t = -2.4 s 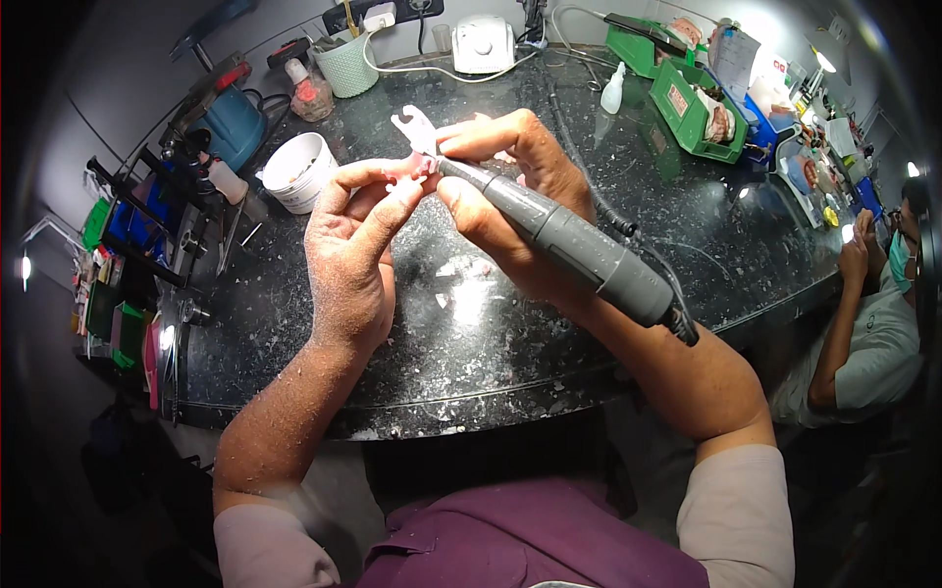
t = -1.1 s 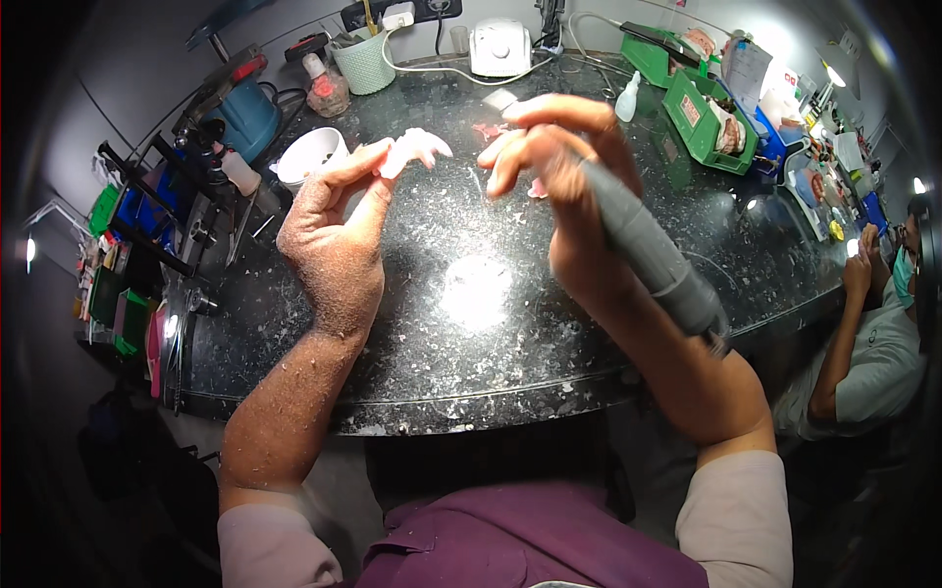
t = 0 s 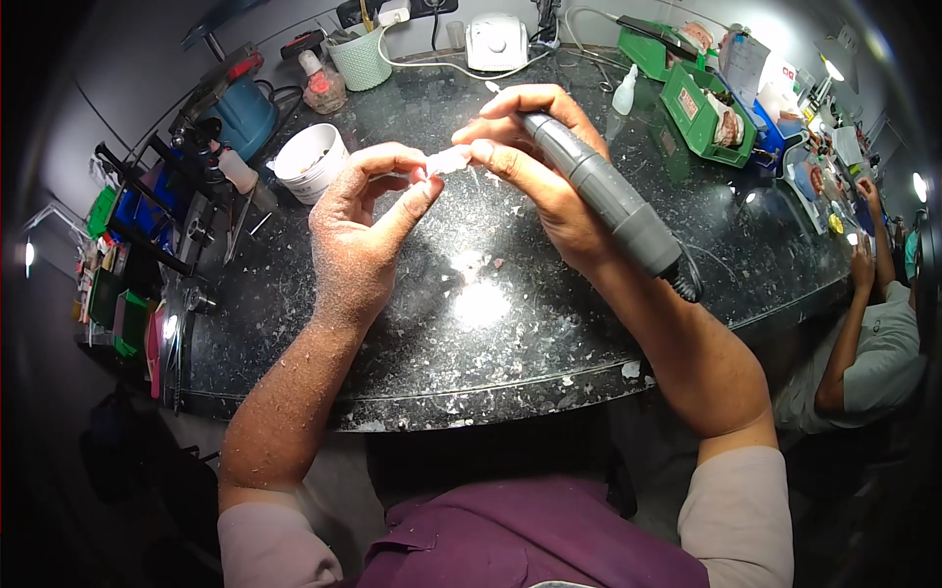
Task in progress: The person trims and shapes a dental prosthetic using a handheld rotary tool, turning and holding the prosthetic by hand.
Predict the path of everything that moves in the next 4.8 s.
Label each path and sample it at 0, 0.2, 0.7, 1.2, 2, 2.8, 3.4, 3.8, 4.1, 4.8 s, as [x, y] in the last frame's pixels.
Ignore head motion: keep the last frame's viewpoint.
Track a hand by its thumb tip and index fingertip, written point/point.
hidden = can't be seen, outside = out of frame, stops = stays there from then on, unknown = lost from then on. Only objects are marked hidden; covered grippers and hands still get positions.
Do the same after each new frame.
pink partial denture: [446, 160] [445, 163] [450, 159] [435, 162] [436, 163] [432, 164] [441, 155] [449, 157] [437, 165] [415, 148]
gray rotary handpiece: [598, 188] [597, 197] [590, 231] [565, 246] [567, 245] [564, 246] [587, 233] [572, 234] [553, 254] [570, 250]
left hand: [435, 184]/[420, 156] [431, 185]/[416, 156] [437, 188]/[430, 160] [425, 183]/[425, 160] [426, 185]/[426, 162] [427, 186]/[423, 162] [428, 188]/[423, 155] [425, 180]/[413, 143] [408, 181]/[404, 159] [426, 177]/[400, 119]
right hand: [484, 142]/[492, 108] [482, 148]/[490, 112] [484, 178]/[474, 128] [455, 208]/[471, 162] [465, 200]/[470, 164] [465, 202]/[475, 162] [484, 156]/[498, 116] [467, 174]/[480, 133] [460, 183]/[464, 152] [455, 189]/[463, 146]

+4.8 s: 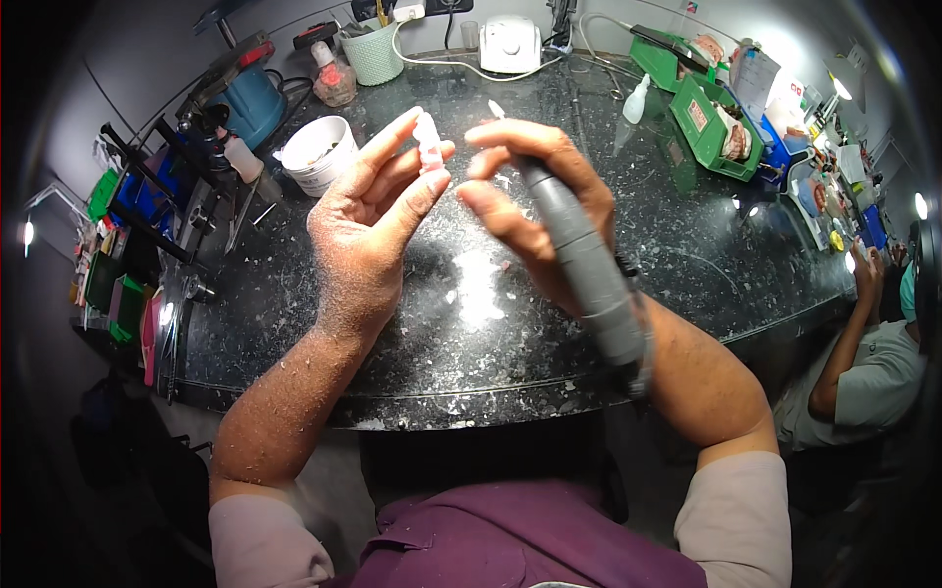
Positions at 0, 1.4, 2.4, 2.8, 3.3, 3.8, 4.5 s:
pink partial denture: [428, 144] [432, 158] [441, 168] [464, 136] [460, 149] [418, 135] [417, 143]
gray rotary handpiece: [581, 254] [593, 250] [598, 236] [597, 203] [592, 203] [582, 242] [577, 253]
left hand: [439, 174]/[415, 114] [450, 188]/[407, 133] [436, 176]/[406, 153] [350, 156]/[381, 196] [420, 163]/[439, 146] [413, 166]/[419, 150] [421, 177]/[421, 165]
right hand: [468, 188]/[480, 145] [471, 202]/[482, 170] [493, 159]/[502, 116] [497, 144]/[505, 106] [490, 152]/[491, 117] [478, 191]/[494, 146] [480, 204]/[488, 168]

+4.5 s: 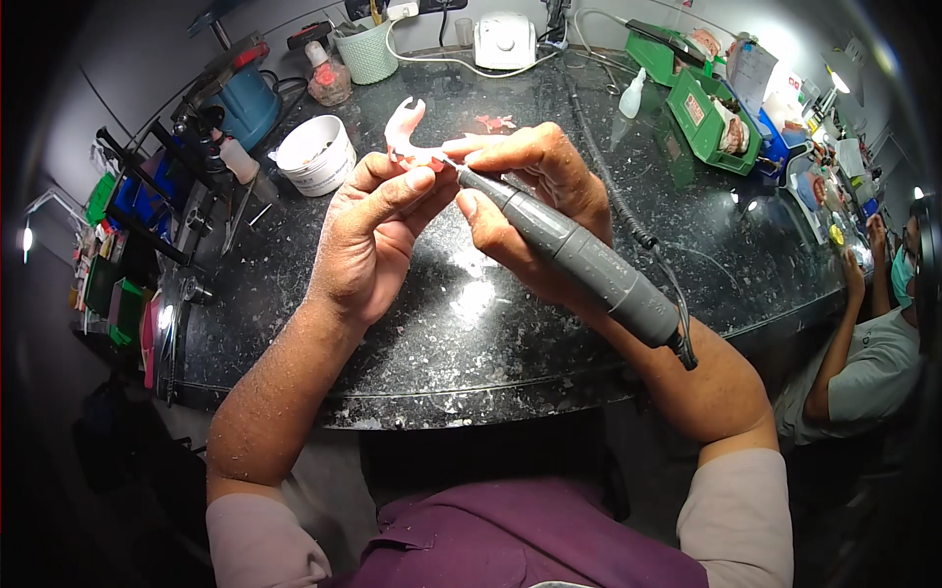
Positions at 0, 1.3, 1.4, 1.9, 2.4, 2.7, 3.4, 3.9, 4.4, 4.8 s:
pink partial denture: [408, 141] [415, 136] [412, 136] [435, 133] [443, 139] [446, 160] [444, 168] [442, 168] [441, 167] [434, 160]
gray rotary handpiece: [571, 248] [575, 243] [579, 245] [577, 246] [571, 259] [572, 255] [574, 254] [575, 252] [575, 251] [572, 226]
left hand: [413, 175]/[412, 163] [414, 174]/[415, 153] [411, 171]/[414, 150] [399, 166]/[421, 150] [391, 167]/[421, 152] [396, 167]/[435, 158] [398, 169]/[433, 157] [397, 169]/[436, 156] [398, 168]/[435, 158] [399, 158]/[429, 150]
right hand: [472, 201]/[478, 165] [468, 199]/[478, 158] [466, 201]/[477, 161] [479, 204]/[480, 168] [475, 213]/[478, 174] [467, 216]/[473, 183] [469, 222]/[470, 188] [473, 218]/[473, 185] [473, 219]/[474, 188] [471, 174]/[475, 125]

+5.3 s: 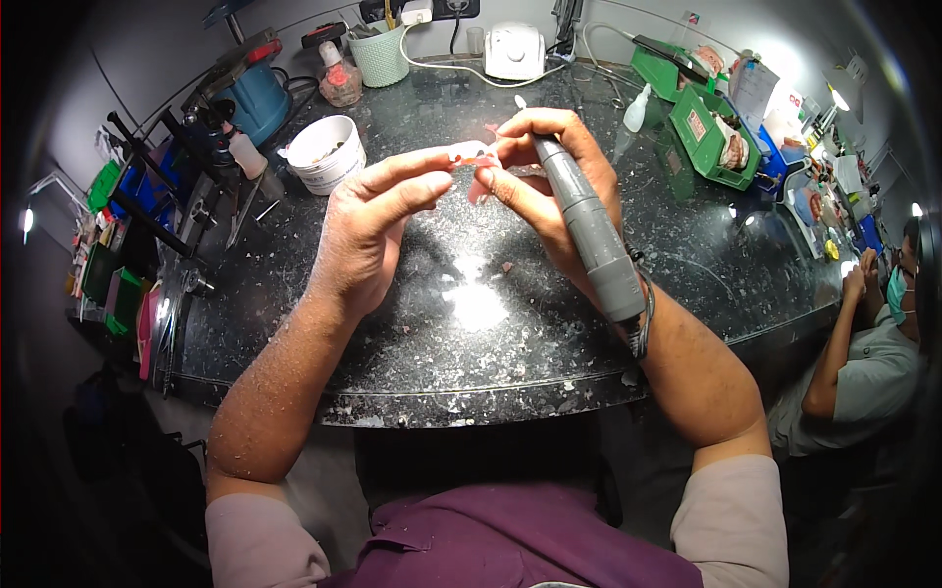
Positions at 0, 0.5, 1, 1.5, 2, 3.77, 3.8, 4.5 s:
pink partial denture: [469, 154] [449, 171] [453, 170] [452, 172] [446, 177] [452, 160] [452, 160] [467, 172]
gray rotary handpiece: [587, 222] [612, 206] [582, 241] [584, 241] [578, 251] [565, 245] [567, 245] [584, 222]
left hand: [433, 173]/[453, 158] [437, 168]/[438, 151] [445, 182]/[447, 151] [447, 184]/[445, 157] [443, 189]/[433, 174] [435, 165]/[444, 162] [438, 165]/[448, 162] [443, 170]/[458, 152]
right hand: [488, 171]/[507, 129] [507, 164]/[504, 123] [485, 196]/[491, 162] [478, 206]/[492, 165] [472, 212]/[480, 170] [480, 183]/[488, 146] [480, 184]/[488, 146] [488, 168]/[493, 136]

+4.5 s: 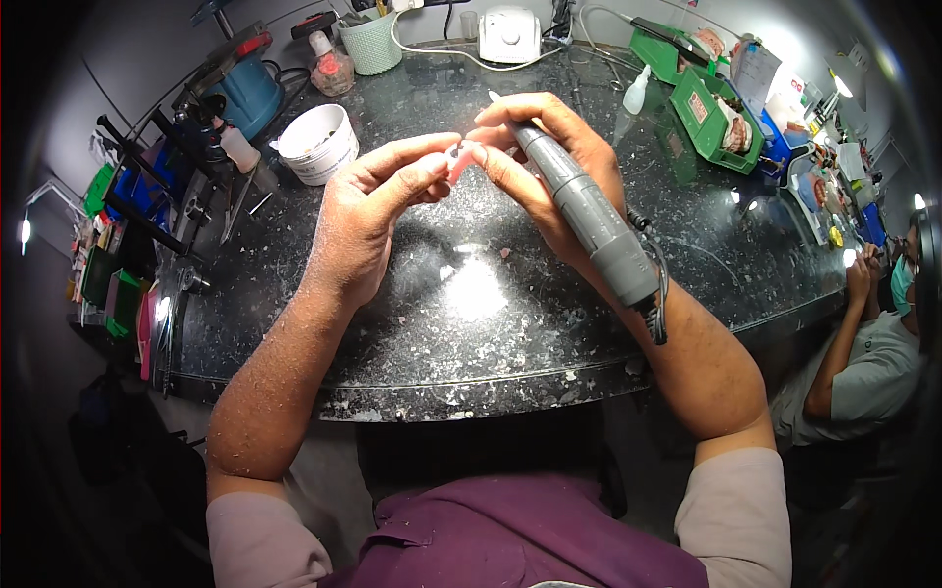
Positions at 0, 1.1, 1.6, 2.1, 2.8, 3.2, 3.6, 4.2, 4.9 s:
pink partial denture: [462, 157] [447, 145] [431, 140] [430, 142] [428, 142] [428, 140] [429, 140] [386, 138] [429, 137]
gray rotary handpiece: [584, 207] [606, 189] [584, 216] [571, 230] [569, 231] [568, 232] [568, 235] [521, 238] [574, 229]
left hand: [437, 155]/[452, 137] [410, 148]/[436, 136] [400, 143]/[413, 133] [402, 148]/[412, 135] [403, 149]/[413, 136] [403, 148]/[413, 135] [406, 149]/[414, 134] [342, 169]/[361, 140] [401, 159]/[417, 126]
right hand: [484, 153]/[488, 120] [491, 139]/[502, 103] [479, 179]/[491, 135] [483, 186]/[482, 150] [470, 195]/[479, 147] [476, 187]/[478, 153] [481, 190]/[481, 152] [436, 192]/[452, 156] [475, 185]/[482, 139]

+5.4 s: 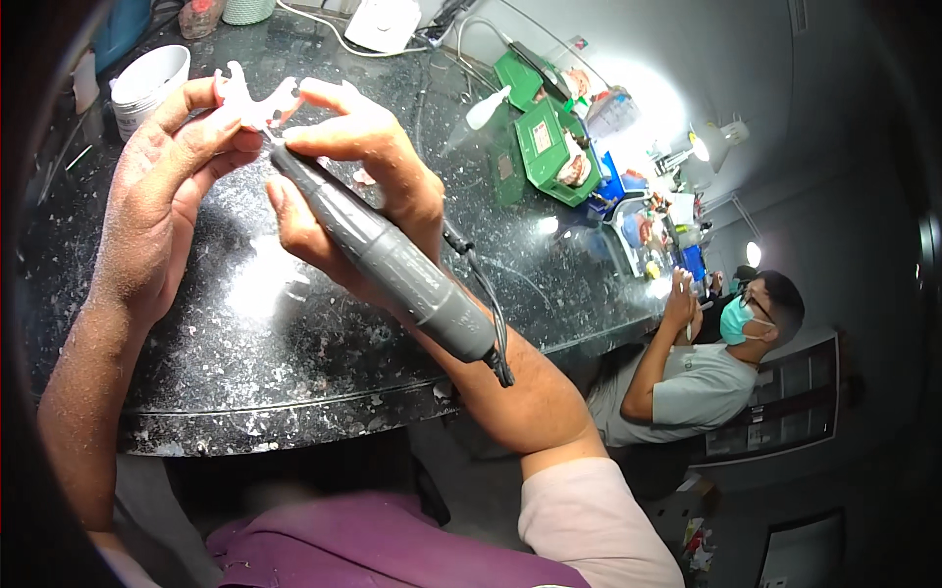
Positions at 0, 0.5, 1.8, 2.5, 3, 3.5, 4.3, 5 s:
pink partial denture: [255, 106] [267, 105] [265, 105] [264, 103] [265, 102] [264, 106] [265, 103] [271, 120]
left hand: [221, 107]/[244, 91] [246, 114]/[260, 97] [233, 110]/[258, 94] [240, 114]/[254, 89] [242, 114]/[250, 91] [236, 111]/[253, 97] [231, 107]/[251, 90] [225, 103]/[259, 112]
right hand: [291, 184]/[299, 131] [301, 182]/[319, 134] [295, 176]/[315, 130] [295, 186]/[313, 136] [299, 184]/[317, 131] [294, 186]/[310, 136] [302, 182]/[322, 127] [309, 176]/[335, 129]

